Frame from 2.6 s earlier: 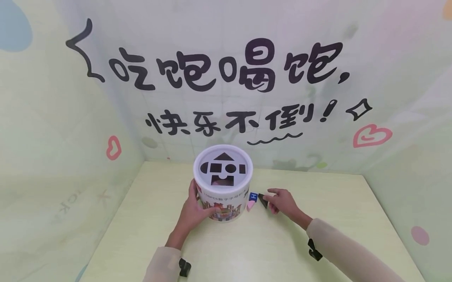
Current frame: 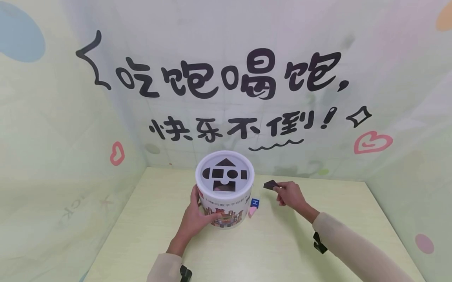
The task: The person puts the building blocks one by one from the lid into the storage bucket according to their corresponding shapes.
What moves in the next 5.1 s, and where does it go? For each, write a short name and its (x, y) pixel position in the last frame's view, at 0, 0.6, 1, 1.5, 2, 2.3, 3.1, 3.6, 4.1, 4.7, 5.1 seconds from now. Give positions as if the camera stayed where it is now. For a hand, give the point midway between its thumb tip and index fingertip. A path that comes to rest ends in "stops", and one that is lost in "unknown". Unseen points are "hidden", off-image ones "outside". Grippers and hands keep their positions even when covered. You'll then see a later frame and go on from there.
black triangular block: (270, 185) (266, 165) (262, 159) (249, 156) (236, 155) (231, 156) (226, 159) hidden hidden hidden hidden
right hand: (267, 187) (263, 169) (257, 162) (245, 158) (232, 158) (227, 159) (222, 163) (223, 163) (229, 158) (245, 154) (255, 160)

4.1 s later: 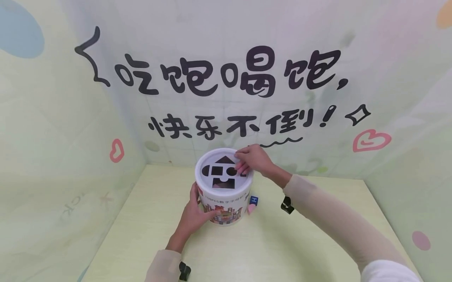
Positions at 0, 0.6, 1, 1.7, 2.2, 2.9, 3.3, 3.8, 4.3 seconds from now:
blue cube with letter H: (254, 201) (254, 201) (254, 201) (254, 201) (254, 201) (253, 200) (255, 198) (257, 186) (256, 176)
right hand: (228, 156) (244, 152) (254, 158) (253, 179) (250, 191) (248, 200) (249, 198) (250, 186) (249, 177)

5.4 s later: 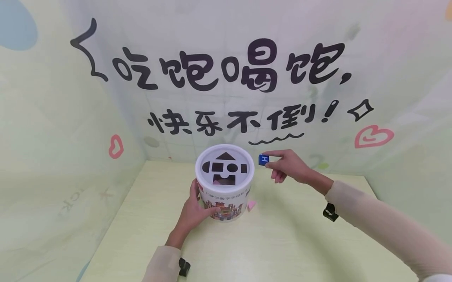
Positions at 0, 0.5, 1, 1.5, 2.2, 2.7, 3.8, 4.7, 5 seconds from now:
blue cube with letter H: (263, 160) (249, 158) (237, 159) (226, 159) (217, 166) hidden hidden hidden hidden
right hand: (256, 161) (242, 160) (230, 159) (219, 160) (211, 167) (222, 163) (255, 162) (249, 186) (246, 192)

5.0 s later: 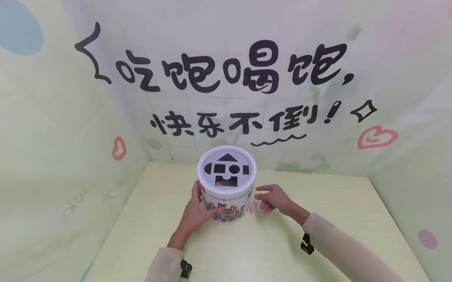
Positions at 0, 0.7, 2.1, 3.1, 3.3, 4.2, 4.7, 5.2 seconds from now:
pink semicircular block: (253, 207) (253, 207) (257, 201) (266, 185) (266, 176) (238, 161) (219, 163) (208, 164)
right hand: (248, 194) (246, 202) (250, 201) (257, 185) (257, 177) (230, 164) (212, 167) (200, 165)

